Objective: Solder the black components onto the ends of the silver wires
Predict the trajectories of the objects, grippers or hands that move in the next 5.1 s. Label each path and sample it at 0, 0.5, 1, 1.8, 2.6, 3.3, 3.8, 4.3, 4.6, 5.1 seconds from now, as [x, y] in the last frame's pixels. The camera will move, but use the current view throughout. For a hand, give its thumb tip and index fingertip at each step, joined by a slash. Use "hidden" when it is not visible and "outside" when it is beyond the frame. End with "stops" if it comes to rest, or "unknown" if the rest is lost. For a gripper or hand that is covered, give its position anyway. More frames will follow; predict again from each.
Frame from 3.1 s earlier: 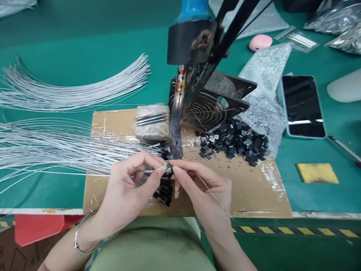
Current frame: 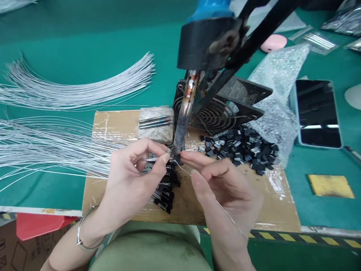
right hand: [192, 172]/[195, 185] [191, 173]/[195, 184] [191, 174]/[196, 186] [188, 176]/[193, 187] [186, 175]/[192, 185] stops

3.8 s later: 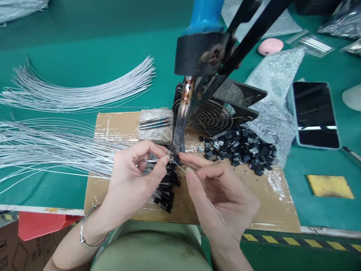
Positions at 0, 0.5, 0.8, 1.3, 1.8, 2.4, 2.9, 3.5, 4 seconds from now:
right hand: [185, 175]/[191, 185] [186, 174]/[192, 184] [184, 175]/[190, 184] [183, 174]/[189, 183] [183, 174]/[189, 182] [183, 175]/[187, 182] stops

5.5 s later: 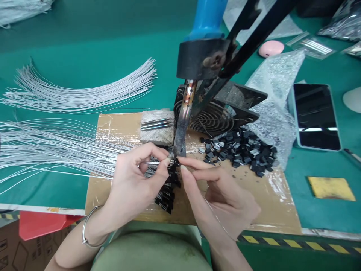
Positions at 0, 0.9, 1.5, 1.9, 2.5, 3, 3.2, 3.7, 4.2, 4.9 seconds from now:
thin solder wire: [206, 202] [275, 178] hidden hidden [207, 214] [202, 206] [201, 204] [203, 203] [203, 208] [200, 201]
pair of silver wires: [152, 162] [135, 151] hidden hidden hidden hidden hidden hidden hidden hidden
pair of silver wires: hidden hidden [119, 91] [96, 94] [138, 188] [143, 187] [144, 186] [165, 189] [159, 191] [171, 188]
left hand: [168, 160]/[168, 168] [131, 155]/[138, 153] [119, 103]/[125, 107] [97, 96]/[99, 98] [136, 185]/[129, 196] [143, 182]/[138, 196] [145, 185]/[144, 194] [167, 195]/[174, 192] [161, 191]/[162, 200] [161, 204]/[171, 188]
right hand: [181, 174]/[185, 182] [336, 179]/[267, 156] [308, 171]/[253, 165] [308, 173]/[254, 168] [171, 195]/[170, 200] [169, 189]/[172, 200] [174, 190]/[176, 205] [180, 192]/[179, 204] [181, 197]/[182, 210] [178, 191]/[180, 203]

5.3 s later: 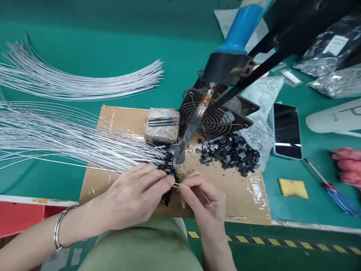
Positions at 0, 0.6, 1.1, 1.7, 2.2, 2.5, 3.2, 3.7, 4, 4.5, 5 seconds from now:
thin solder wire: [204, 194] [211, 188] [205, 191] [202, 186] [203, 183] [205, 185] [208, 187] [208, 188] [209, 188] [204, 190] [204, 189]
pair of silver wires: [171, 184] [156, 175] [156, 173] [158, 173] [158, 175] [158, 173] [158, 172] [158, 171] [159, 171] [156, 168] [156, 169]
left hand: [161, 186]/[174, 182] [170, 175]/[167, 186] [171, 171]/[166, 184] [170, 171]/[168, 182] [172, 176]/[168, 187] [171, 171]/[170, 182] [170, 171]/[168, 179] [171, 171]/[169, 180] [173, 169]/[171, 180] [170, 166]/[167, 175] [169, 170]/[168, 177]
right hand: [182, 184]/[181, 198] [209, 173]/[188, 181] [183, 174]/[173, 173] [180, 176]/[175, 174] [180, 176]/[176, 180] [182, 175]/[177, 176] [183, 172]/[179, 177] [183, 169]/[179, 175] [185, 170]/[178, 175] [179, 172]/[175, 169] [178, 173]/[175, 172]

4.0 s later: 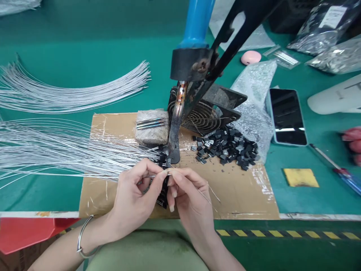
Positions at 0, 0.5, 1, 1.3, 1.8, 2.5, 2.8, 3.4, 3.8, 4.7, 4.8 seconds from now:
thin solder wire: [200, 188] [197, 191] [196, 190] [197, 189] [197, 184] [199, 186] [199, 187] [200, 189] [203, 191] [236, 196] [238, 196]
right hand: [175, 173]/[170, 178] [171, 174]/[167, 171] [170, 175]/[167, 175] [170, 175]/[168, 175] [173, 177]/[172, 181] [175, 175]/[170, 176] [174, 175]/[171, 175] [175, 174]/[171, 177] [182, 172]/[174, 170] [207, 165]/[206, 164] [208, 166]/[208, 166]

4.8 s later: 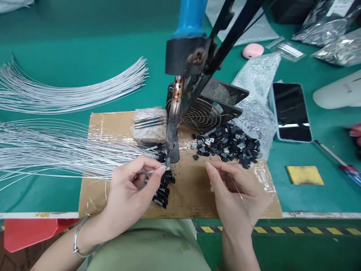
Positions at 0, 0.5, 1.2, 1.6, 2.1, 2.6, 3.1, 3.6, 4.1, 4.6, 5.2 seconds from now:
thin solder wire: [240, 196] [223, 192] [207, 189] [207, 189] [213, 195] [204, 197] [204, 192] [205, 190] [204, 190] [204, 191] [204, 193]
pair of silver wires: [148, 172] [148, 171] [148, 173] [148, 172] [148, 167] [147, 162] [147, 158] stops
small black component: [206, 164] [189, 169] [170, 171] [170, 170] [170, 163] [170, 158] [170, 155] stops
left hand: [160, 169]/[162, 177] [161, 169]/[161, 175] [165, 171]/[164, 179] [166, 169]/[166, 178] [165, 165]/[164, 171] [165, 159]/[161, 167] [165, 156]/[162, 161] stops
right hand: [208, 165]/[208, 165] [191, 165]/[189, 166] [173, 166]/[172, 168] [177, 163]/[173, 165] [199, 171]/[197, 186] [183, 176]/[188, 186] [182, 171]/[187, 182] [183, 170]/[189, 181] [183, 169]/[188, 181] [184, 169]/[189, 181] [181, 170]/[186, 180]

